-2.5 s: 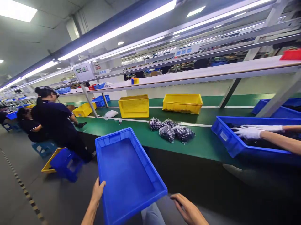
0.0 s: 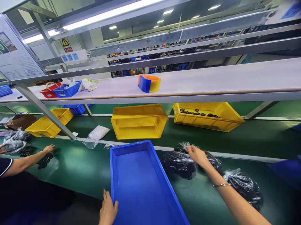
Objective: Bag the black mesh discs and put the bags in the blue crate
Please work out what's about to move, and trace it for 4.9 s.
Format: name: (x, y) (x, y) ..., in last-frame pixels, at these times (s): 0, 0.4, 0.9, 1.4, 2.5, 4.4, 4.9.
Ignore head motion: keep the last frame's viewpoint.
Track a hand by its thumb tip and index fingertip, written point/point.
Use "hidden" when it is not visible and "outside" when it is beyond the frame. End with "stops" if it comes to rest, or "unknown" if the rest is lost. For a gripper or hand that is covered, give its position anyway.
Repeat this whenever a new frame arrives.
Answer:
blue plastic crate: (141, 191) (139, 203) (139, 203) (139, 203) (139, 203) hidden (144, 178)
small bag of black mesh discs: hidden (175, 190) (137, 178) (122, 169) stops
bag of black mesh discs: (180, 164) (158, 154) (162, 165) (153, 176) (137, 167) stops
bag of black mesh discs: (213, 162) (213, 162) (213, 162) (213, 162) (197, 169) (128, 198) (128, 198)
left hand: (115, 198)/(112, 188) (175, 184)/(168, 163) (128, 168)/(135, 168) (122, 165)/(123, 166) (211, 181)/(201, 161) unknown
right hand: (185, 147)/(189, 153) (171, 152)/(169, 156) (166, 164)/(167, 162) (150, 165)/(154, 169) (211, 159)/(206, 161) (158, 123)/(165, 124) unknown

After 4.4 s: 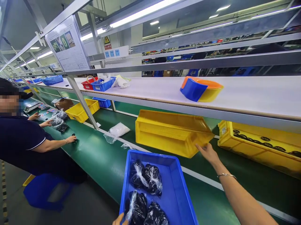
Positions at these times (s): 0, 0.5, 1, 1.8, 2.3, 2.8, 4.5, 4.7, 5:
empty yellow bin with white label: (170, 133) (168, 131) (165, 129) (173, 138) (173, 138) (173, 138) (169, 138) (170, 137) (167, 135)

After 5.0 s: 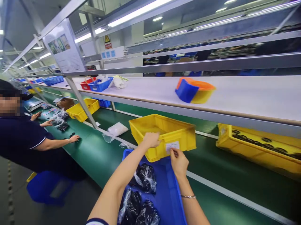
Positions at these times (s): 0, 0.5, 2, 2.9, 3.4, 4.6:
right hand: (171, 148)/(171, 149) (166, 146)/(169, 147) (167, 142)/(169, 145) (167, 141)/(170, 147) (168, 142)/(169, 147) (177, 153)/(176, 157)

